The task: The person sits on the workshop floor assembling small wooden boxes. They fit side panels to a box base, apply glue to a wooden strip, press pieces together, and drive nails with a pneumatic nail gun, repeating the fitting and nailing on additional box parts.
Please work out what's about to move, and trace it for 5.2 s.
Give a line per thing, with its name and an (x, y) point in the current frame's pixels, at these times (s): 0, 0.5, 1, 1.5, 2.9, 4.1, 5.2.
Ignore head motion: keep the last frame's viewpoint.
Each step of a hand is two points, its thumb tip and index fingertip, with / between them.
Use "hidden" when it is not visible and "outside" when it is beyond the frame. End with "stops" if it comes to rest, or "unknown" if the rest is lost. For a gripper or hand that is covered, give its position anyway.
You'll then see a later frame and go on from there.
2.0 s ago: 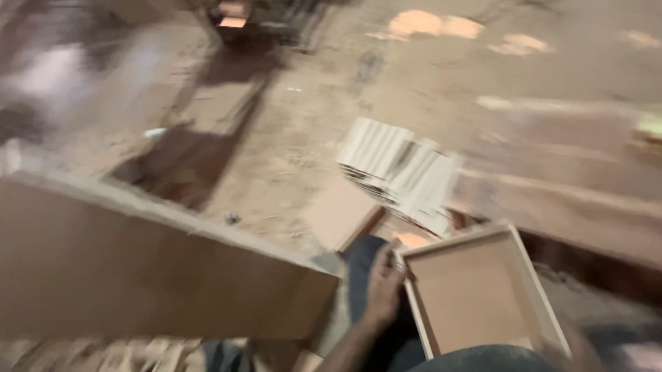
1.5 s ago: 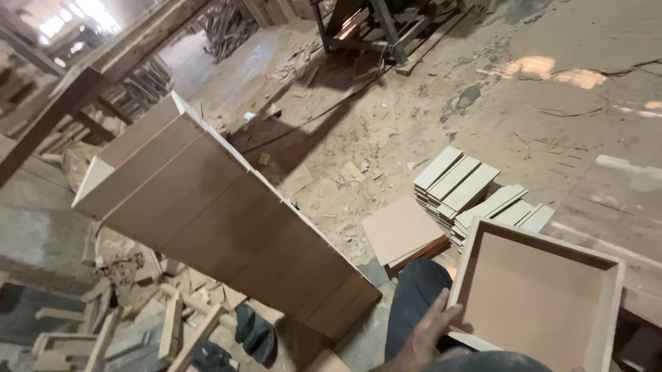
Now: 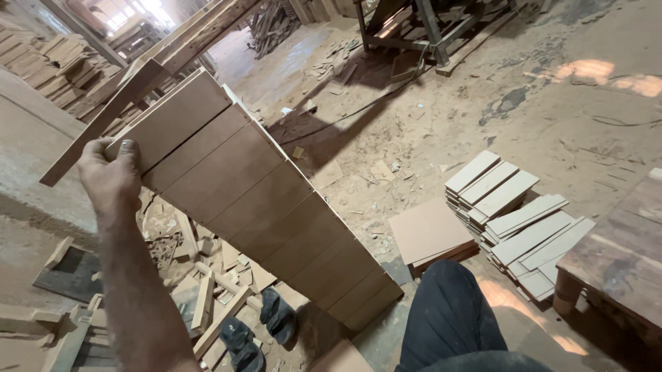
grooved wooden side strip: hidden hidden hidden (489, 186) (588, 241) outside outside
left hand: (130, 137)/(123, 142) (132, 142)/(123, 144) (252, 197)/(245, 194) (487, 201)/(483, 196) (533, 262)/(540, 279) (551, 348)/(588, 368) (510, 321)/(580, 350)

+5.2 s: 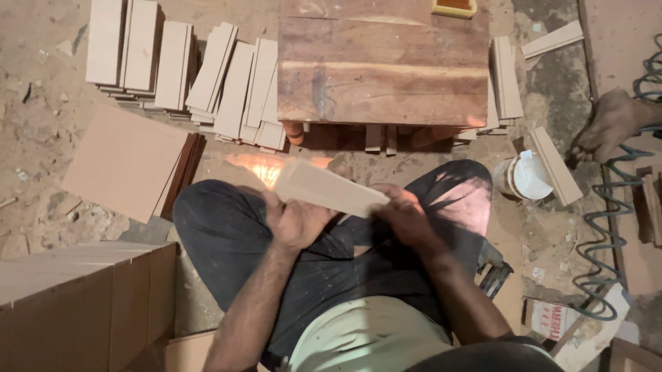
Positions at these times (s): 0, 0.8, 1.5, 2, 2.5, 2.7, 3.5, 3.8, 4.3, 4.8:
grooved wooden side strip: (329, 189) (322, 194) (321, 192) (323, 189) (322, 188) (324, 188) (312, 208) (320, 208) (357, 263) (365, 275)
small flat glue spreader: hidden hidden hidden hidden hidden hidden hidden (524, 179) (426, 200) hidden
left hand: (269, 192)/(321, 168) (283, 187)/(321, 166) (294, 193)/(327, 164) (301, 200)/(345, 184) (304, 198)/(344, 183) (306, 197)/(345, 183) (320, 209)/(323, 191) (326, 204)/(329, 187) (346, 264)/(376, 260) (355, 291)/(382, 297)
right hand: (373, 209)/(368, 195) (368, 215)/(364, 203) (343, 228)/(342, 202) (343, 227)/(341, 205) (344, 227)/(342, 204) (344, 227)/(342, 204) (415, 212)/(420, 201) (526, 184)/(537, 175) (439, 228)/(434, 220) (391, 262)/(377, 244)

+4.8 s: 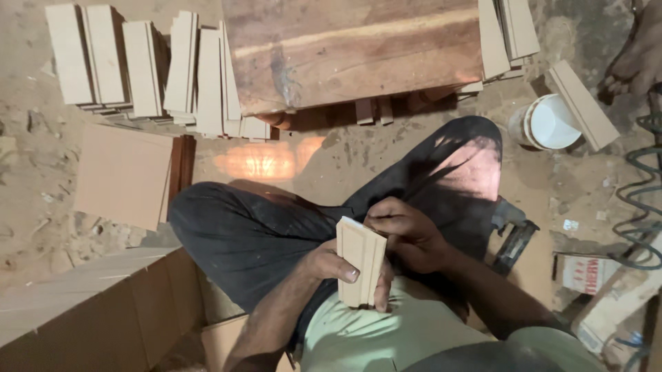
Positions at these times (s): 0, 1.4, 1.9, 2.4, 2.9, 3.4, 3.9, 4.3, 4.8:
grooved wooden side strip: (359, 262) (363, 204) (362, 205) (360, 204) (354, 202) (357, 202) (338, 198) (331, 194) (328, 183)
small flat glue spreader: hidden (392, 193) (392, 197) (386, 196) (377, 217) (387, 209) (541, 130) (547, 136) (534, 150)
left hand: (352, 278)/(382, 280) (353, 216)/(350, 184) (358, 221)/(353, 186) (350, 221)/(352, 186) (349, 220)/(352, 185) (347, 217)/(348, 184) (339, 209)/(342, 186) (336, 204)/(335, 180) (335, 193)/(333, 167)
right hand: (389, 243)/(371, 227) (413, 207)/(404, 191) (413, 213)/(404, 197) (415, 217)/(402, 199) (411, 237)/(393, 224) (428, 225)/(417, 212) (549, 143)/(551, 139) (545, 146)/(546, 137) (545, 163)/(542, 154)

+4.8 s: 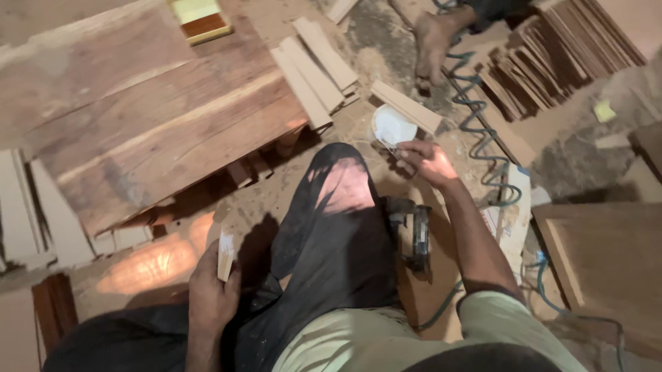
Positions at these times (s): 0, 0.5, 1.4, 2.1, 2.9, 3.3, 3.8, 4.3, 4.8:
grooved wooden side strip: (225, 254) (244, 259) (252, 252) (251, 254) (152, 247) (159, 247) (159, 249) (171, 248) (172, 248)
small flat glue spreader: (391, 149) (262, 249) (262, 240) (251, 226) (174, 240) (160, 272) (183, 281) (197, 250) (183, 275)
left hand: (236, 261)/(225, 237) (252, 268)/(239, 240) (255, 271)/(239, 241) (254, 271)/(242, 241) (100, 254)/(112, 226) (112, 259)/(118, 225) (114, 260)/(120, 231) (125, 254)/(131, 225) (125, 253)/(130, 227)
right hand: (403, 155)/(398, 149) (303, 248)/(288, 238) (309, 248)/(288, 240) (295, 241)/(274, 229) (230, 251)/(215, 230) (215, 277)/(200, 261) (252, 271)/(230, 268) (249, 248)/(237, 232) (254, 270)/(234, 262)

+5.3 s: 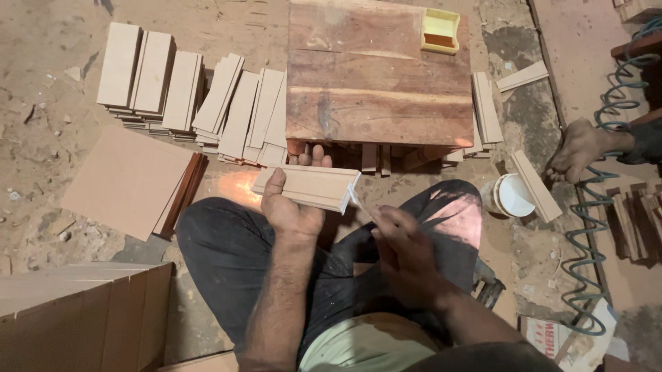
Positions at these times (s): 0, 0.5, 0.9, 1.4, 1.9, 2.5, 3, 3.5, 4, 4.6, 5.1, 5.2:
grooved wooden side strip: (308, 187) (311, 189) (334, 193) (357, 188) (355, 158) (379, 123) stops
small flat glue spreader: (359, 203) (348, 223) (466, 156) (503, 195) (512, 185) stops
square brown base panel: (127, 183) (127, 183) (127, 183) (127, 183) (127, 183) (127, 183) (127, 183) (135, 176) (111, 155) (482, 135) (399, 88) (399, 87)
left hand: (278, 169)/(296, 154) (282, 170)/(299, 156) (288, 179)/(305, 159) (314, 184)/(320, 160) (349, 161)/(341, 139) (328, 176)/(320, 166) (160, 208)/(140, 209) (145, 215)/(136, 216) (70, 242)/(70, 231) (370, 219)/(370, 215) (320, 111)/(324, 102) (321, 114)/(324, 106)
right hand: (375, 242)/(369, 226) (376, 240)/(369, 229) (468, 186)/(471, 172) (520, 194)/(525, 182) (382, 179)/(379, 145) (411, 103)/(411, 82) (400, 141)/(396, 108) (367, 207)/(364, 189) (350, 222)/(344, 202) (445, 185)/(440, 163) (440, 108)/(435, 106) (438, 106)/(436, 101)

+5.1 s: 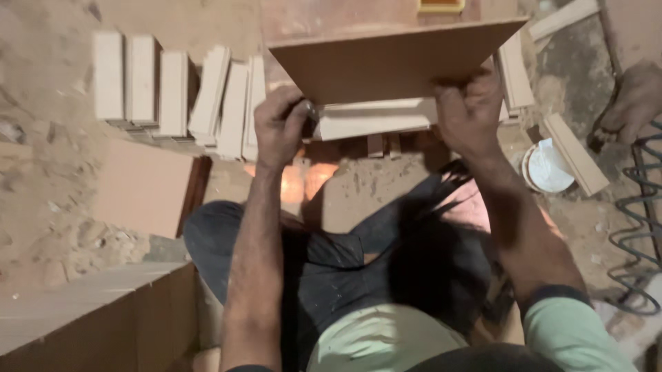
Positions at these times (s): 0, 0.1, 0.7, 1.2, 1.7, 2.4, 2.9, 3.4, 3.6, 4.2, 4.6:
square brown base panel: (393, 64) (393, 63) (388, 70) (386, 70) (387, 71) (393, 70) (362, 73) (324, 70) (325, 71) (344, 65) (360, 68)
long grooved wooden strip: hidden hidden hidden hidden hidden hidden (484, 74) (463, 84) (458, 88) (462, 130) (540, 79)
left hand: (309, 102)/(311, 92) (310, 104)/(312, 96) (312, 105)/(314, 98) (313, 104)/(313, 104) (314, 105)/(313, 105) (317, 109)/(315, 108) (305, 108)/(307, 106) (290, 101)/(291, 97) (290, 101)/(292, 96) (296, 99)/(298, 100) (304, 99)/(303, 103)
right hand: (442, 83)/(436, 80) (440, 81)/(438, 75) (433, 77)/(440, 59) (433, 74)/(442, 60) (432, 71)/(444, 50) (441, 78)/(436, 83) (485, 78)/(488, 66) (458, 131)/(463, 117) (461, 125)/(469, 117) (465, 155)/(479, 130) (516, 117)/(502, 92)

